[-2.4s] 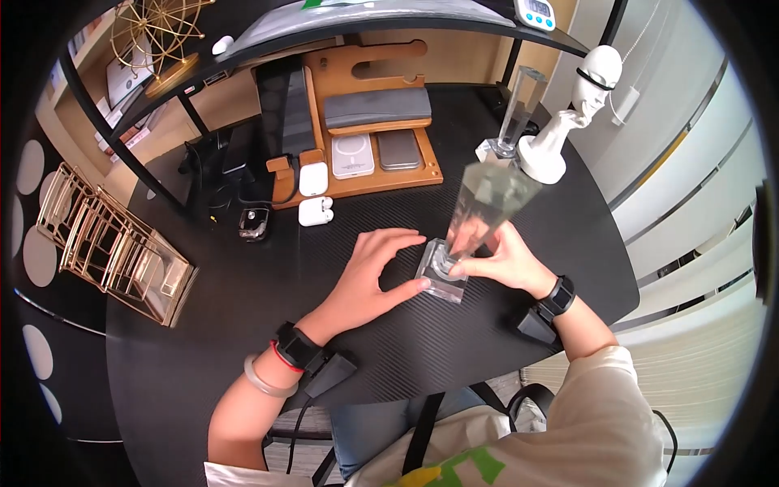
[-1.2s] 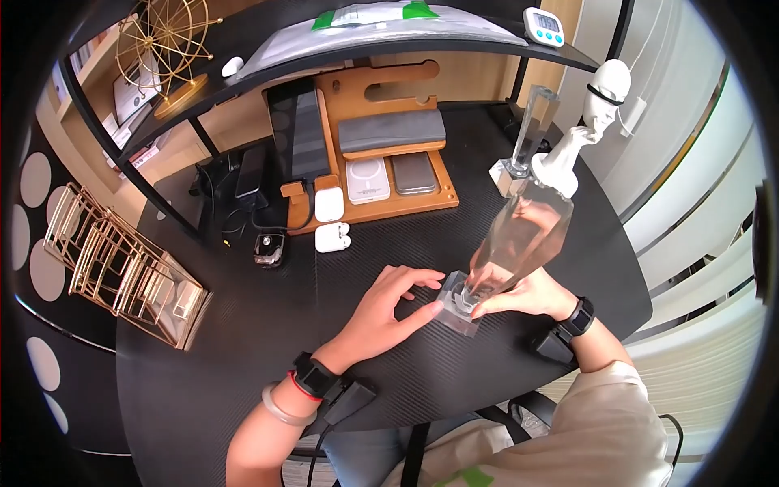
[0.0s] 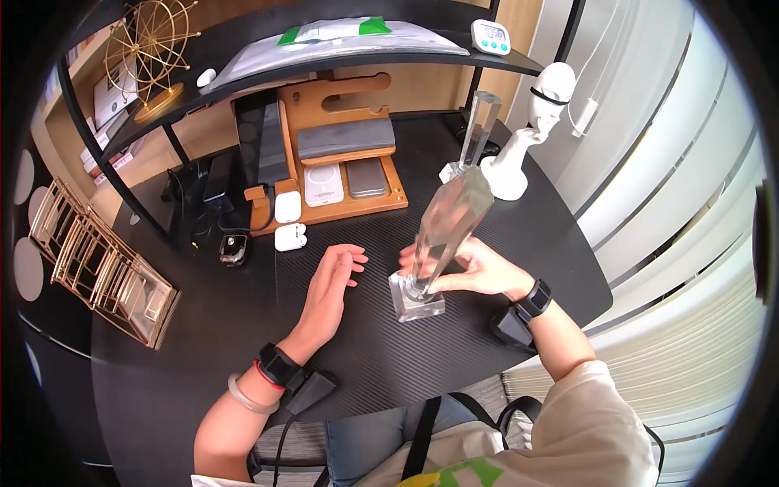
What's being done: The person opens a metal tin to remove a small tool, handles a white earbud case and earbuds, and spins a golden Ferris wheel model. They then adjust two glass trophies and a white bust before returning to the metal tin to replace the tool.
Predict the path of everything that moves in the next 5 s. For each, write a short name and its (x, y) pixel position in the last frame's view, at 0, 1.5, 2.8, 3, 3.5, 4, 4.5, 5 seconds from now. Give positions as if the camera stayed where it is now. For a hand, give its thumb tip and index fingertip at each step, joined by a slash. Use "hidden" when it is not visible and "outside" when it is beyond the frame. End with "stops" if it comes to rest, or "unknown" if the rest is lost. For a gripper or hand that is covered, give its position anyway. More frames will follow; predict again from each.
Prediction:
tall flat faceted glass trophy: (438, 241) (402, 228) (343, 186) stops
hexagonal glass column trophy: (473, 139) (485, 185) (455, 237) (449, 239) (455, 244) (458, 238) stops
left hand: (346, 255)/(361, 254) (394, 302)/(376, 258) (382, 289)/(377, 267) (381, 289)/(376, 268) (382, 293)/(374, 268) (383, 295)/(376, 269) (382, 294)/(377, 270) (375, 286)/(371, 265)
right hand: (433, 300)/(409, 261) (462, 194)/(482, 180) (441, 285)/(431, 227) (452, 276)/(429, 227) (449, 285)/(428, 234) (462, 270)/(427, 225) (455, 261)/(439, 220) (444, 266)/(440, 227)

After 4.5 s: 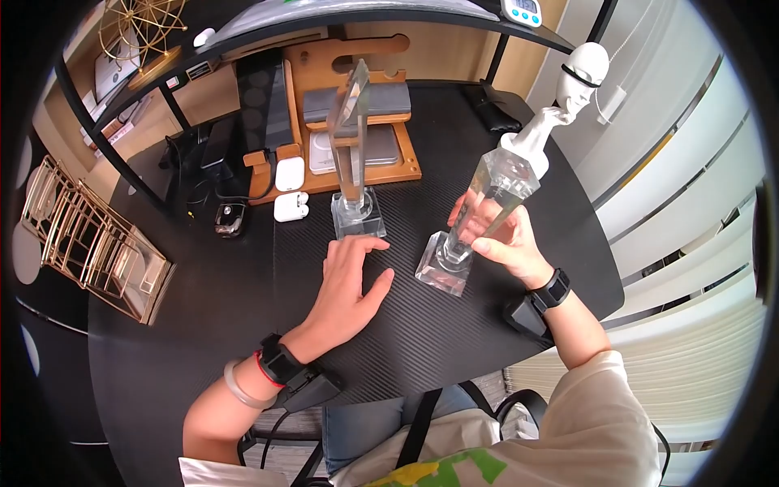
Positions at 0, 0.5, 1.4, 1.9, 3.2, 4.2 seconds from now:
tall flat faceted glass trophy: (351, 151) (349, 151) (345, 171) (380, 202) (392, 202) (392, 200)
left hand: (387, 275)/(384, 247) (380, 265)/(377, 242) (357, 228)/(347, 210) (392, 263)/(369, 247) (385, 292)/(375, 228) (392, 291)/(380, 240)
right hand: (472, 246)/(457, 197) (459, 250)/(457, 206) (451, 240)/(444, 238) (441, 251)/(442, 251) (455, 294)/(428, 224) (422, 297)/(406, 234)

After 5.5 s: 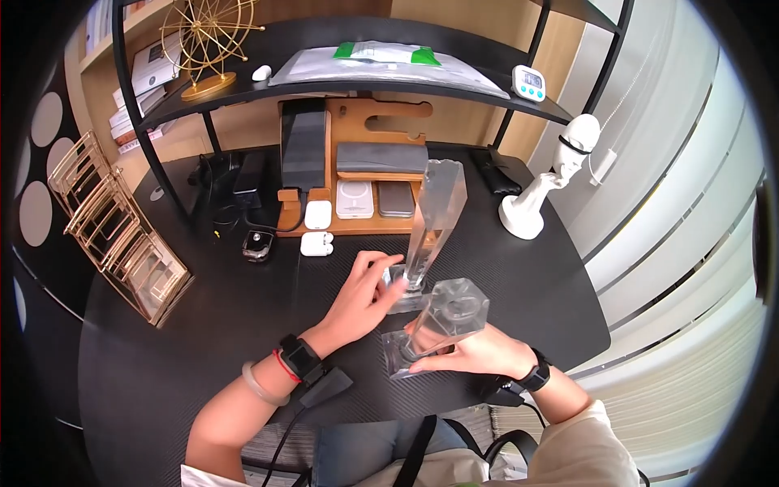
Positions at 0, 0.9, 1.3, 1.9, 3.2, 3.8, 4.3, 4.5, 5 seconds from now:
tall flat faceted glass trophy: (428, 237) (457, 229) (482, 246) (476, 246) (524, 216) (520, 213) (520, 210) (518, 197) (495, 169)
hexagonal glass column trophy: (435, 326) (429, 315) (399, 259) (415, 262) (478, 219) (476, 219) (480, 214) (481, 199) (457, 173)
left hand: (407, 294)/(398, 262) (402, 356)/(405, 314) (386, 319)/(379, 277) (399, 319)/(394, 275) (395, 303)/(396, 273) (395, 308)/(398, 291) (394, 310)/(397, 297) stops
right hand: (421, 371)/(425, 344) (420, 276)/(420, 261) (440, 289)/(439, 272) (426, 325)/(420, 274) (509, 283)/(531, 254) (455, 275)/(483, 225) (451, 267)/(475, 231) (454, 252)/(476, 218) (438, 223)/(459, 191)

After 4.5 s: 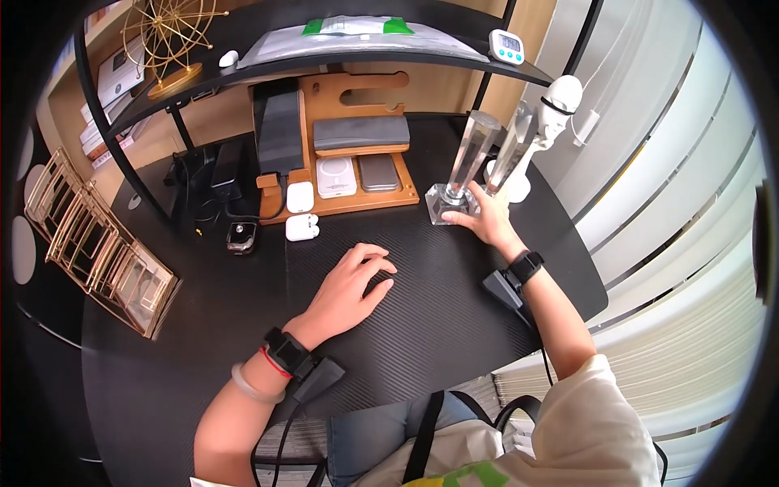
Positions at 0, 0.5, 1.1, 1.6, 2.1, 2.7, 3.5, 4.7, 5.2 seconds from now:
tall flat faceted glass trophy: (504, 161) (479, 134) (479, 134) (481, 130) (485, 128) (492, 142) stops
hexagonal glass column trophy: (466, 166) (438, 141) (439, 140) (439, 139) (438, 140) (438, 140) (438, 140) hidden hidden
white face bust with black band: (540, 140) (540, 140) (540, 140) (540, 140) (540, 140) (538, 139) (541, 189) (445, 198) (452, 204)
right hand: (443, 221)/(462, 185) (424, 193)/(442, 159) (442, 195)/(443, 160) (449, 193)/(446, 159) (448, 194)/(446, 162) (507, 188)/(529, 178) (495, 210)/(496, 203) (440, 295)/(409, 237) (442, 304)/(407, 229)

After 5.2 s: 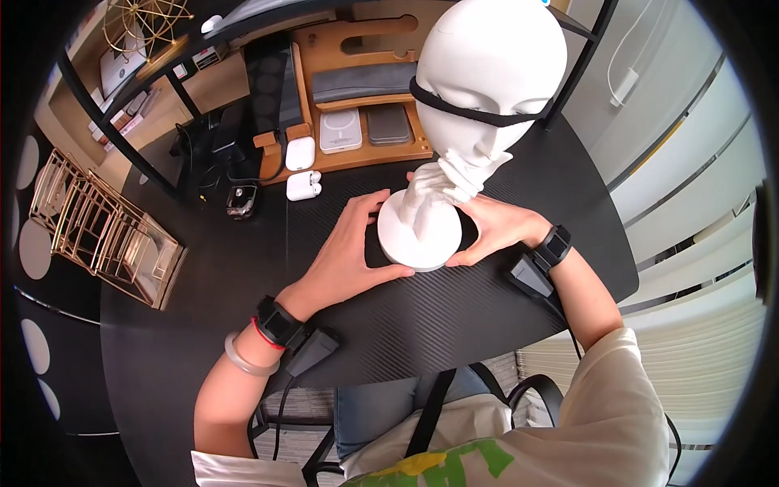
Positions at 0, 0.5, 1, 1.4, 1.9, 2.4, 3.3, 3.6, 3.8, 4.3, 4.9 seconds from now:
white face bust with black band: (463, 158) (466, 163) (470, 164) (466, 161) (458, 158) (456, 155) (438, 155) (429, 159) (429, 156) (485, 163) (499, 167)
left hand: (408, 278)/(390, 191) (409, 276)/(392, 195) (409, 277)/(392, 197) (409, 273)/(391, 198) (410, 270)/(389, 198) (407, 271)/(392, 203) (397, 239)/(381, 160) (394, 233)/(382, 158) (377, 213)/(373, 159) unknown
right hand: (452, 274)/(414, 186) (449, 270)/(415, 187) (437, 251)/(415, 193) (424, 247)/(414, 188) (427, 235)/(421, 184) (432, 228)/(421, 185) (419, 238)/(420, 195) (412, 236)/(411, 192) (412, 228)/(413, 186) (439, 222)/(422, 198) (419, 232)/(413, 205)

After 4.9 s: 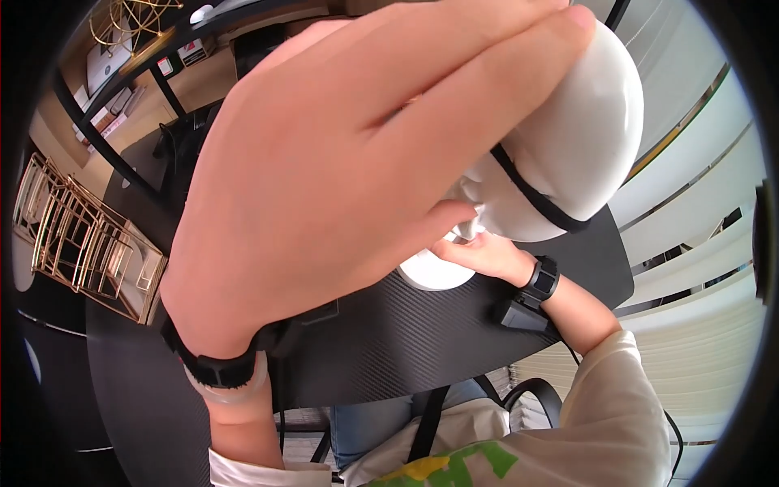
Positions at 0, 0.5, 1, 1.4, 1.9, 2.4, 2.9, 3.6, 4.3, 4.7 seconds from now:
white face bust with black band: (517, 183) (519, 182) (522, 184) (524, 186) (525, 190) (564, 199) (564, 199) (564, 198) (567, 200) (571, 196)
left hand: (371, 200)/(404, 102) (371, 209)/(407, 115) (384, 223)/(429, 134) (374, 220)/(412, 130) (377, 215)/(417, 122) (396, 225)/(448, 138) (425, 220)/(491, 136) (434, 221)/(505, 139) (390, 223)/(440, 140) (421, 205)/(483, 120)
right hand: (423, 245)/(416, 216) (424, 247)/(418, 210) (426, 247)/(420, 215) (428, 251)/(412, 222) (425, 249)/(416, 214) (442, 272)/(433, 228) (436, 256)/(427, 225) (443, 269)/(423, 220) (463, 250)/(427, 218) (441, 267)/(434, 223)

